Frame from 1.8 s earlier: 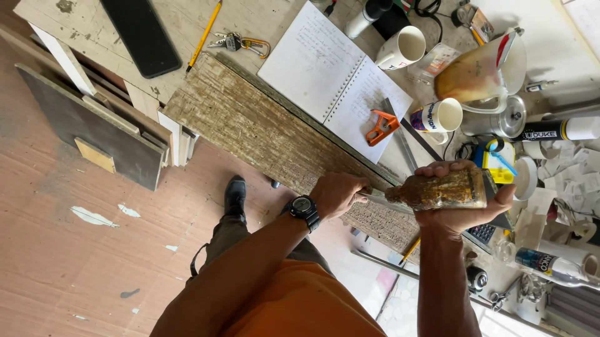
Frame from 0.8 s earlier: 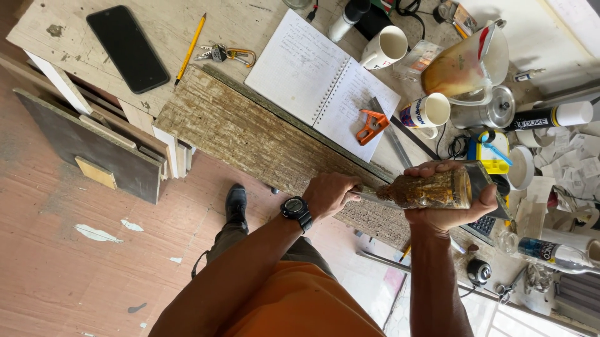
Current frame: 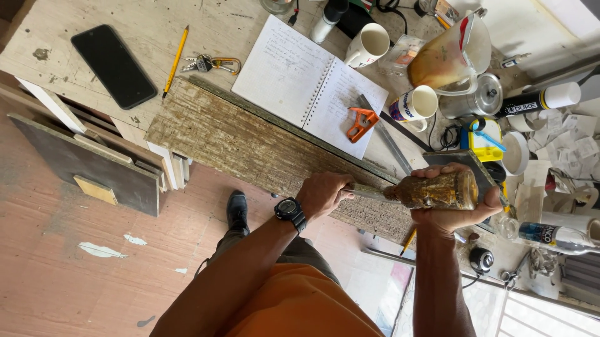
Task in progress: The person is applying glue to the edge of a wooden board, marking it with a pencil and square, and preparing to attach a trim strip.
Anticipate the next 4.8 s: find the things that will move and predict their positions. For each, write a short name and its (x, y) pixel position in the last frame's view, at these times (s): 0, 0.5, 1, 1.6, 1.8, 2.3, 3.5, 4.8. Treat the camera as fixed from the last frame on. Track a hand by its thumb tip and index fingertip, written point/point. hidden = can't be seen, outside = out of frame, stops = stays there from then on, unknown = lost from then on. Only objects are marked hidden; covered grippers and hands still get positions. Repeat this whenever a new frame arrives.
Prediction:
amber glass glue bottle: (432, 191) (445, 195) (458, 201) (473, 206) (477, 207) (484, 209) (450, 241) (450, 241)
small dark wooden board: (367, 191) (373, 192) (378, 194) (385, 195) (386, 195) (389, 195) (372, 195) (380, 201)
glue-stained spoon: (472, 240) (472, 240) (472, 240) (472, 240) (472, 240) (472, 240) (472, 240) (438, 225)
left hand: (351, 195)/(352, 189) (352, 195)/(353, 188) (351, 192)/(355, 185) (353, 193)/(353, 188) (353, 193)/(353, 188) (353, 193)/(353, 187) (361, 200)/(354, 190) (335, 196)/(349, 190)
right hand: (495, 191)/(449, 174) (506, 198)/(456, 178) (519, 207)/(473, 186) (535, 214)/(492, 190) (539, 218)/(495, 193) (542, 219)/(494, 198) (485, 259)/(473, 260) (446, 249)/(445, 232)

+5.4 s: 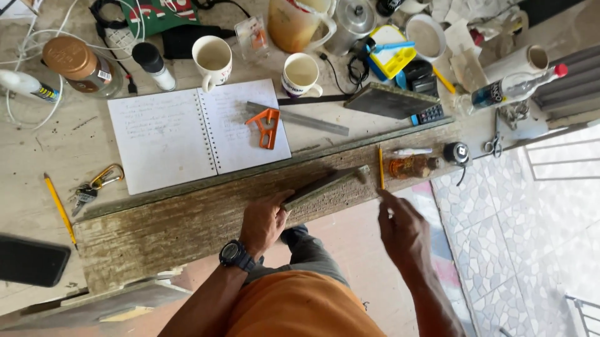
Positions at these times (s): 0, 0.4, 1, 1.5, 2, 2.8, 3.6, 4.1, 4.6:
small dark wooden board: (324, 187) (324, 187) (323, 185) (323, 183) (324, 184) (310, 190) (311, 191) (312, 192) (315, 188)
glue-stained spoon: (369, 182) (344, 205) (318, 213) (305, 214) (327, 208) (302, 188) (315, 190) (314, 186) (320, 176)
left hand: (282, 209)/(293, 192) (281, 209)/(293, 192) (283, 208)/(290, 191) (285, 207)/(291, 191) (289, 205)/(290, 194) (299, 208)/(292, 207) (300, 206)/(294, 196) stops
right hand: (384, 206)/(379, 192) (362, 226)/(355, 212) (335, 234)/(328, 222) (324, 238)/(315, 221) (352, 201)/(338, 201) (322, 175)/(316, 177) (336, 179)/(329, 179) (336, 176)/(331, 177) (342, 172)/(340, 171)

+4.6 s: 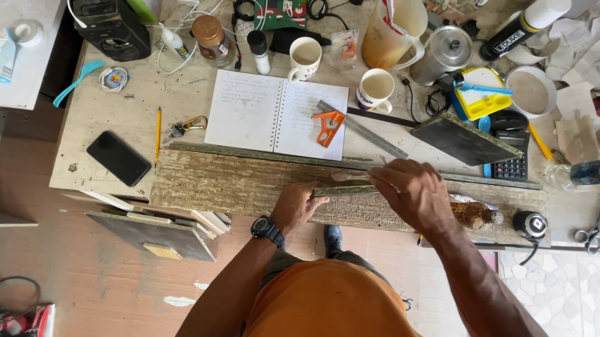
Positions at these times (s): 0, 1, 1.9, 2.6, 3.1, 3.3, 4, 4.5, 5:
amber glass glue bottle: (473, 216) (473, 216) (473, 216) (473, 216) (473, 216) (473, 216) (486, 221) (375, 194) (329, 192)
small dark wooden board: (347, 190) (356, 190) (359, 192) (361, 190) (361, 190) (360, 193) (355, 196) (345, 197) (334, 197)
glue-stained spoon: (352, 176) (387, 181) (419, 178) (437, 180) (424, 179) (498, 161) (525, 221) (431, 211) (332, 202)
right hand: (375, 178)/(373, 178) (403, 178)/(401, 180) (436, 180)/(437, 180) (455, 179)/(456, 182) (442, 180)/(444, 181) (509, 178)/(509, 165) (463, 226)/(497, 214) (390, 213)/(397, 178) (348, 212)/(348, 182)

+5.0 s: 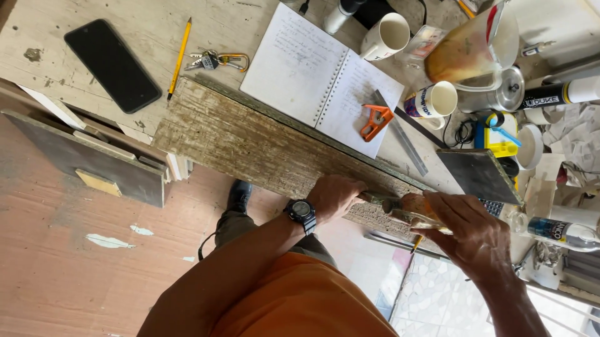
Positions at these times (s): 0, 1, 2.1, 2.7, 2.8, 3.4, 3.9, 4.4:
amber glass glue bottle: (427, 210) (448, 213) (490, 226) (522, 241) (524, 250) (551, 260) stops
small dark wooden board: (377, 198) (385, 199) (402, 202) stops
glue-stained spoon: (401, 212) (430, 221) (461, 228) (517, 241) (518, 247) (589, 303) (484, 222) (472, 215)
left hand: (361, 200)/(362, 191) (362, 198)/(358, 193) (357, 196)/(364, 190) (368, 198)/(375, 188) (373, 200)/(369, 190) (382, 203)/(382, 194) (380, 204)/(380, 195) (378, 203)/(376, 193)
right hand: (418, 228)/(428, 199) (437, 236)/(451, 207) (469, 248)/(482, 217) (475, 250)/(490, 243) (468, 248)/(489, 242) (530, 276)/(538, 276) (503, 230)/(498, 224) (488, 219)/(484, 215)

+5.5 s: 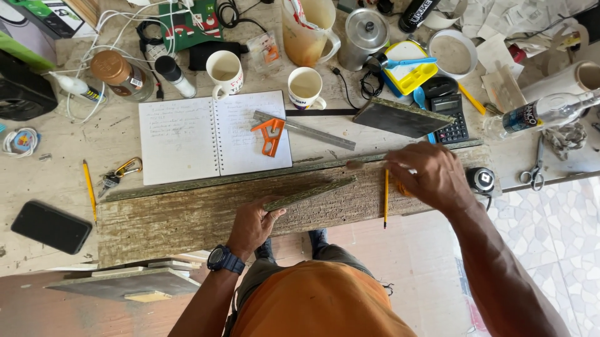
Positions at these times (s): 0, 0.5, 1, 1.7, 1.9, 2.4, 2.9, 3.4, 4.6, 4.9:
small dark wooden board: (308, 194) (309, 193) (308, 191) (307, 193) (305, 193) (300, 196) (284, 200) (298, 195) (307, 194) (309, 193)
glue-stained spoon: (367, 164) (369, 171) (349, 169) (338, 178) (334, 178) (307, 190) (278, 192) (304, 189) (378, 166) (385, 170)
right hand: (389, 161)/(387, 160) (388, 172)/(390, 168) (366, 166)/(369, 166) (345, 175)/(348, 178) (342, 176)/(345, 177) (323, 188)/(325, 186) (293, 188)/(296, 187) (321, 188)/(325, 188) (398, 173)/(399, 172) (403, 181)/(399, 176)

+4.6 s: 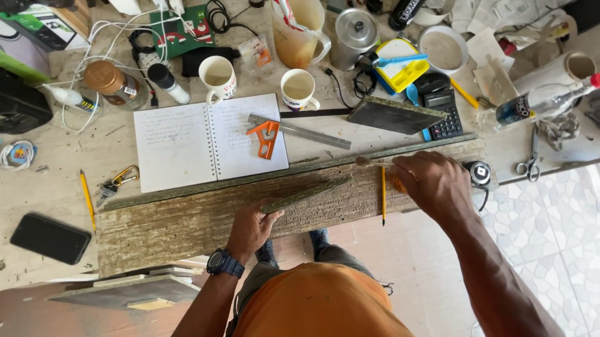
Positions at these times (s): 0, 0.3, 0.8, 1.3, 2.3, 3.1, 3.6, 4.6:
amber glass glue bottle: (400, 184) (400, 184) (400, 184) (400, 184) (400, 184) (400, 184) (400, 184) (308, 139)
small dark wooden board: (306, 194) (307, 193) (301, 195) (385, 125) (392, 118) (398, 123) stops
glue-stained spoon: (375, 163) (382, 166) (484, 170) (535, 187) (524, 164) (482, 144) (485, 146) hidden
left hand: (279, 213)/(278, 201) (279, 212)/(279, 202) (281, 212)/(276, 217) (357, 132)/(357, 126) (369, 124)/(357, 109) (260, 207)/(255, 207) (250, 225)/(249, 220) (179, 204)/(165, 197)
right hand: (395, 169)/(396, 168) (400, 176)/(396, 172) (477, 187)/(469, 180) (522, 199)/(509, 194) (517, 177)/(517, 176) (491, 152)/(492, 146) (517, 161)/(513, 141) (303, 155)/(315, 121)

